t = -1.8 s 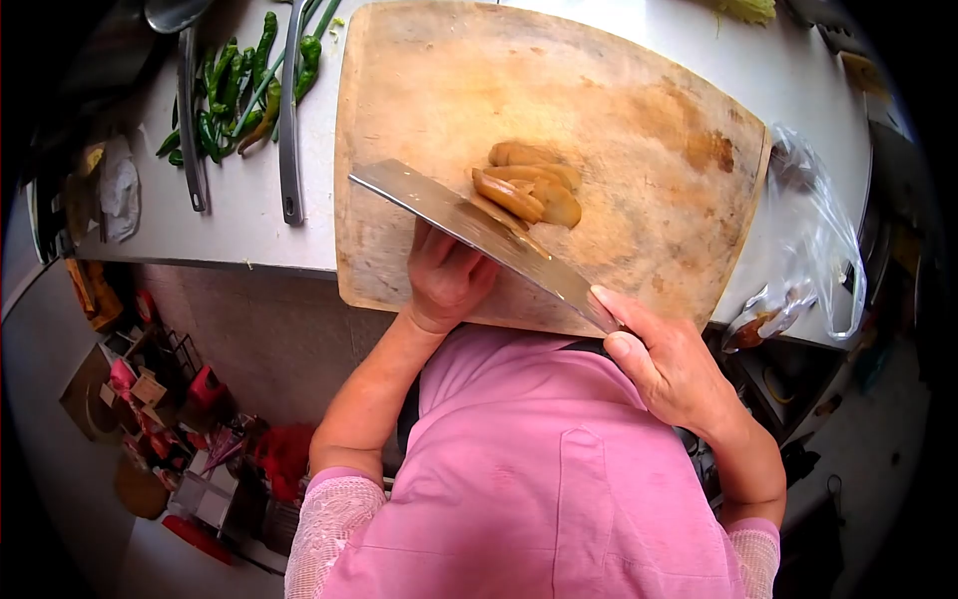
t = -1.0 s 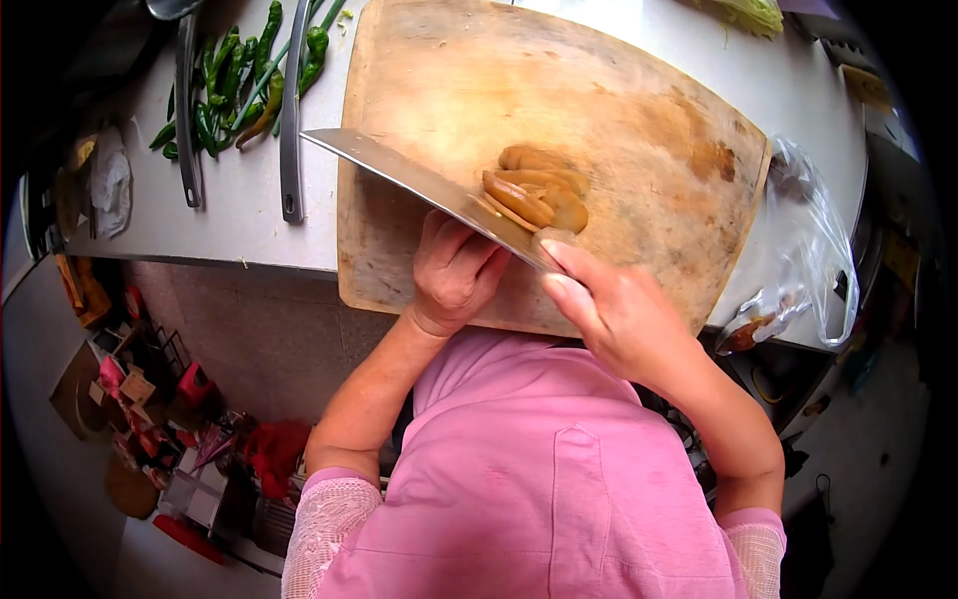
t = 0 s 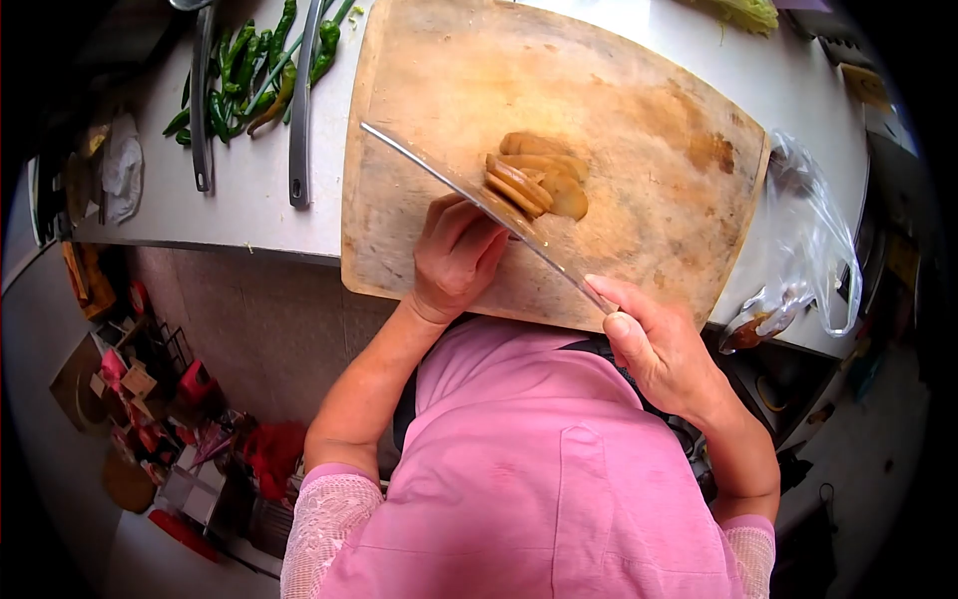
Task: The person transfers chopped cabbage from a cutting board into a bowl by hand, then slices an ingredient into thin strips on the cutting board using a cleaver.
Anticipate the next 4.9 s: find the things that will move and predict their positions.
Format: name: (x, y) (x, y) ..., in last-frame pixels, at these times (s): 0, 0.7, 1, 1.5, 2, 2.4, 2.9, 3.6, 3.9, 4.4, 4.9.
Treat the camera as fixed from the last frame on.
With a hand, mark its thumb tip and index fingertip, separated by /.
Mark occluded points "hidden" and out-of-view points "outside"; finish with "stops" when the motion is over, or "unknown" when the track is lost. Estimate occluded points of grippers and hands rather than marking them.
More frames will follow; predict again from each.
steel cleaver: (482, 202) (435, 178) (416, 165) (450, 169) (452, 181) (424, 160) (415, 143) (545, 159) (522, 267) (689, 198) (696, 194)
brown pickled vegetable slices: (531, 183) (530, 181) (528, 181) (532, 179) (532, 179) (531, 178) (533, 175) (529, 183) (529, 183) (560, 189) (556, 179)
left hand: (496, 227)/(504, 214) (488, 235)/(497, 211) (494, 225)/(498, 212) (494, 224)/(501, 213) (493, 225)/(500, 213) (492, 224)/(500, 212) (492, 226)/(496, 214) (479, 219)/(485, 205) (414, 198)/(409, 160) (564, 191)/(580, 170) (562, 163)/(571, 134)
right hand: (601, 322)/(596, 295) (553, 286)/(564, 263) (524, 253)/(539, 247) (578, 286)/(570, 256) (578, 284)/(572, 263) (546, 257)/(546, 249) (516, 221)/(524, 246) (627, 316)/(592, 262) (624, 346)/(640, 293) (687, 305)/(678, 319) (692, 301)/(682, 313)

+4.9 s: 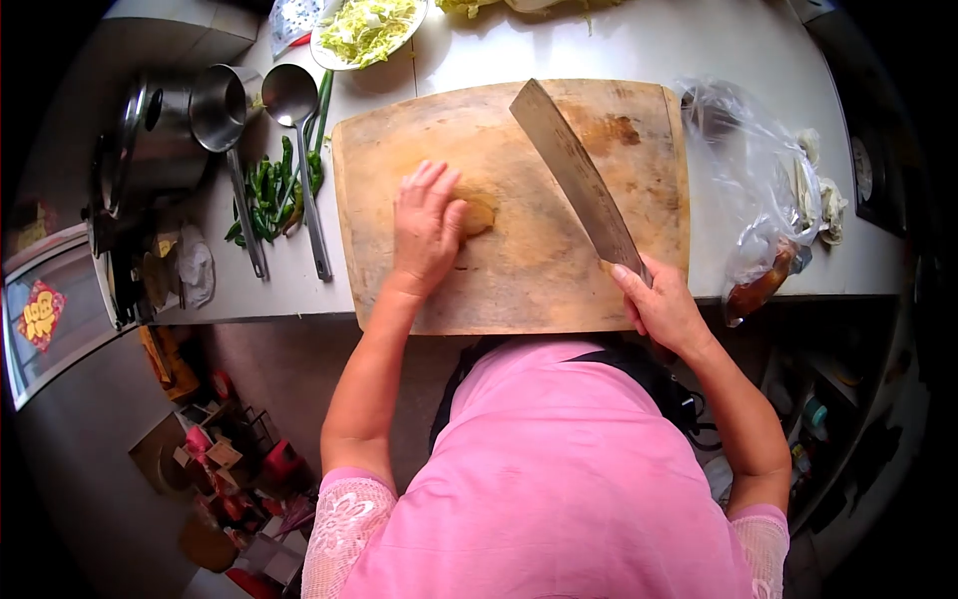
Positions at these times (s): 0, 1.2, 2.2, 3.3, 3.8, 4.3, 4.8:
steel cleaver: (579, 177) (554, 186) (572, 180) (435, 204) (438, 197) (457, 254) (492, 323)
brown pickled vegetable slices: (472, 214) (476, 215) (461, 207) (427, 185) stops
left hand: (459, 201)/(457, 179) (501, 243)/(474, 178) (481, 216)/(471, 181) (460, 232)/(462, 210) (459, 227)/(461, 207) (392, 266)/(371, 217) (405, 199)/(419, 193)
right hand: (613, 269)/(619, 287) (580, 278)/(592, 289) (592, 277)/(608, 298) (490, 263)/(529, 255) (497, 257)/(530, 241) (528, 329)/(555, 247) (569, 389)/(593, 324)

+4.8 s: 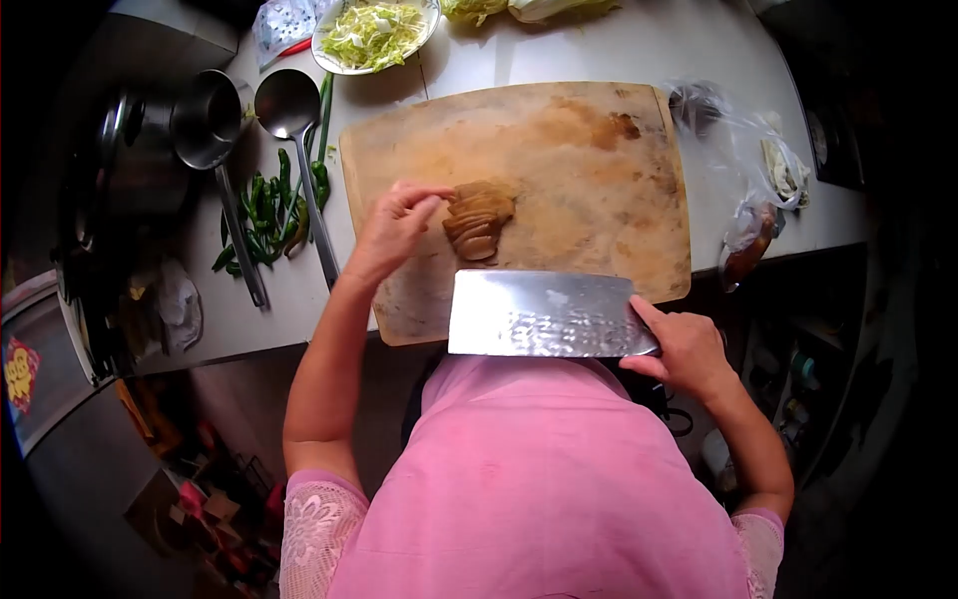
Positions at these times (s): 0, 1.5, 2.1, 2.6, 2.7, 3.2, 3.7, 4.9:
steel cleaver: (542, 313) (469, 198) (462, 186) (455, 186) (436, 180) (461, 196) (466, 200) (439, 188)
left hand: (440, 199)/(452, 194) (487, 222)/(491, 206) stops
right hand: (625, 361)/(637, 297) (545, 244)/(568, 239) (535, 235)/(562, 241) (528, 233)/(552, 241) (515, 228)/(543, 237) (542, 247)/(570, 252) (547, 247)/(572, 253) (521, 235)/(550, 240)

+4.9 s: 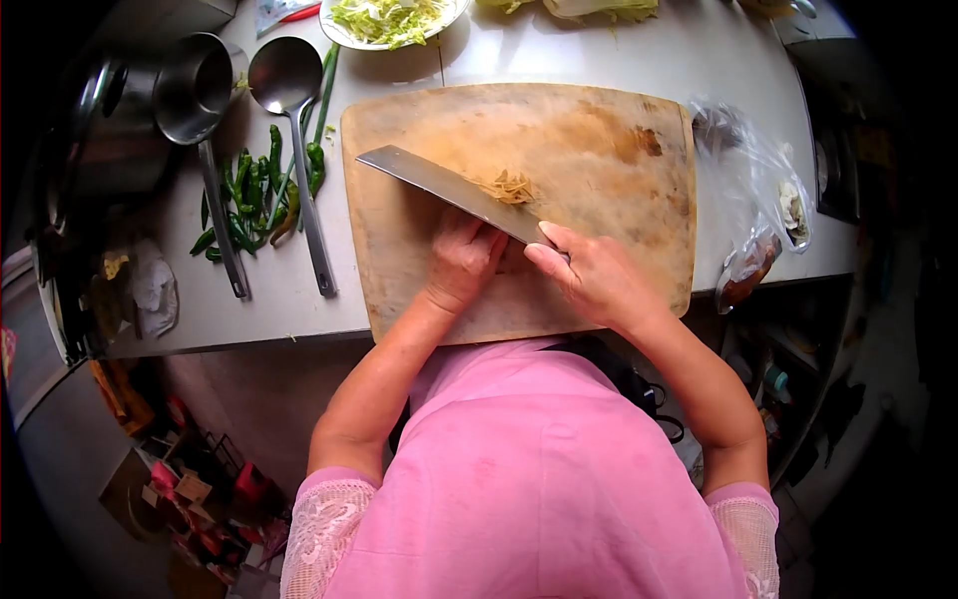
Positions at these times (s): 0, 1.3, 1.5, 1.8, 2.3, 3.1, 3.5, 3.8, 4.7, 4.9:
steel cleaver: (455, 190) (456, 196) (478, 210) (459, 195) (463, 194) (458, 198) (449, 200) (484, 220) (473, 213) (476, 193)
right hand: (542, 253)/(568, 258) (544, 256)/(566, 259) (566, 270)/(575, 266) (543, 255)/(564, 254) (546, 258)/(566, 259) (545, 260)/(564, 260) (543, 263)/(552, 259) (570, 278)/(575, 273) (561, 268)/(571, 270) (558, 255)/(573, 267)

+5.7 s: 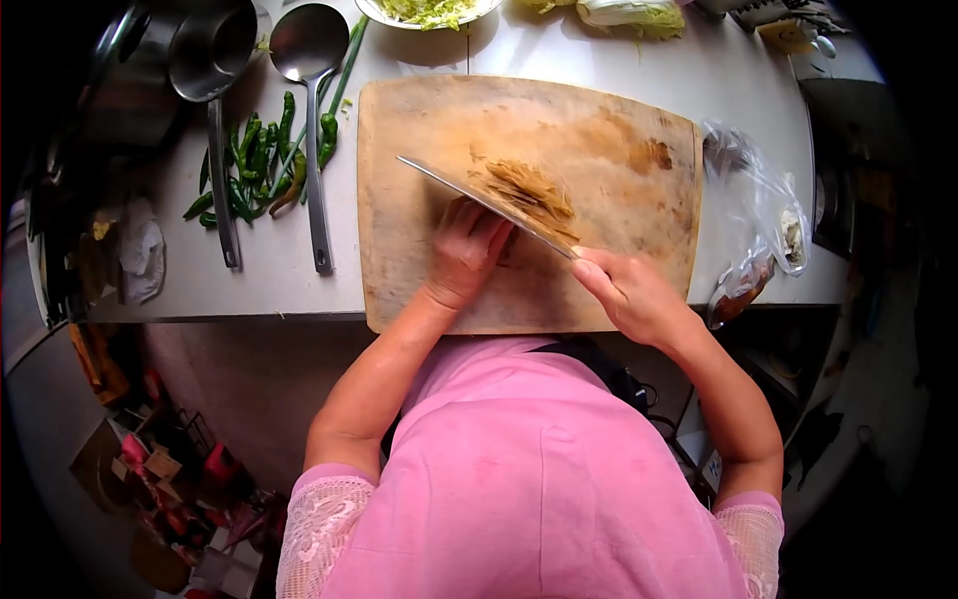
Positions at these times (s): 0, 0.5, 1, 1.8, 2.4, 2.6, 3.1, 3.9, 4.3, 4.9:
steel cleaver: (488, 204) (491, 173) (467, 197) (483, 211) (482, 187) (483, 210) (468, 201) (468, 200) (462, 199) (477, 207)
right hand: (572, 259)/(590, 277) (571, 238)/(583, 269) (556, 254)/(570, 261) (565, 266)/(586, 279) (565, 255)/(577, 265) (568, 265)/(578, 271) (558, 260)/(573, 266) (557, 255)/(576, 269) (554, 257)/(562, 260) (562, 258)/(580, 277)

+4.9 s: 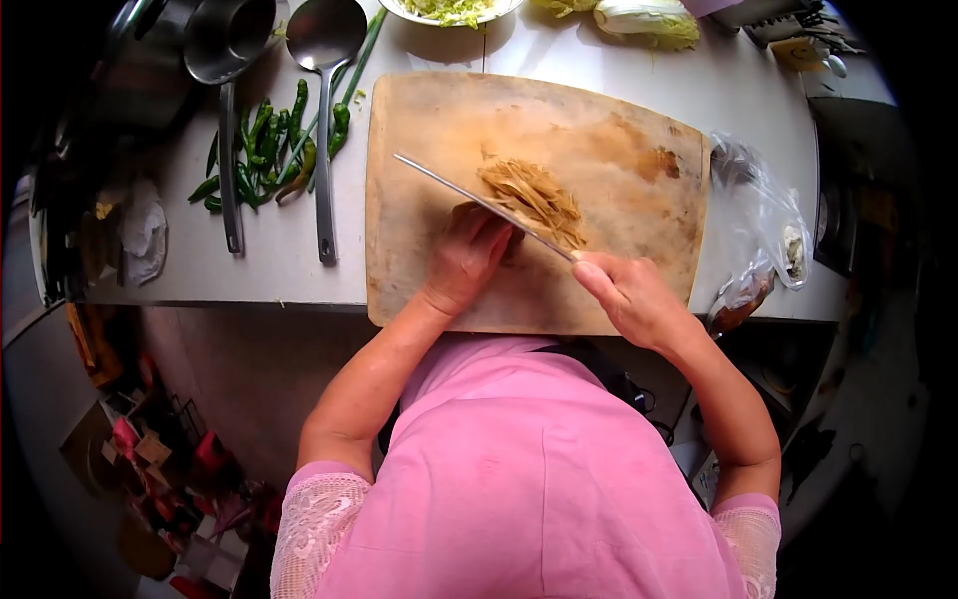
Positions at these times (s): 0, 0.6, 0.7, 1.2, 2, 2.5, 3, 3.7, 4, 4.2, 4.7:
steel cleaver: (486, 204) (490, 199) (483, 221) (483, 218) (463, 208) (474, 206) (484, 226) (483, 212) (468, 200) (492, 179) (463, 223)
left hand: (502, 232)/(509, 219) (495, 241)/(505, 225) (492, 243)/(502, 227) (493, 245)/(503, 228) (491, 244)/(502, 226) (496, 245)/(505, 228) (495, 244)/(501, 228) (494, 242)/(503, 226) (491, 239)/(500, 225) (489, 245)/(497, 232) (487, 250)/(493, 232)
right hand: (568, 259)/(584, 279) (573, 262)/(589, 281) (573, 281)/(591, 285) (564, 272)/(582, 275) (554, 268)/(577, 276) (564, 272)/(577, 275) (570, 278)/(578, 284) (565, 271)/(574, 279) (554, 261)/(566, 272) (568, 243)/(583, 283) (551, 277)/(577, 280)

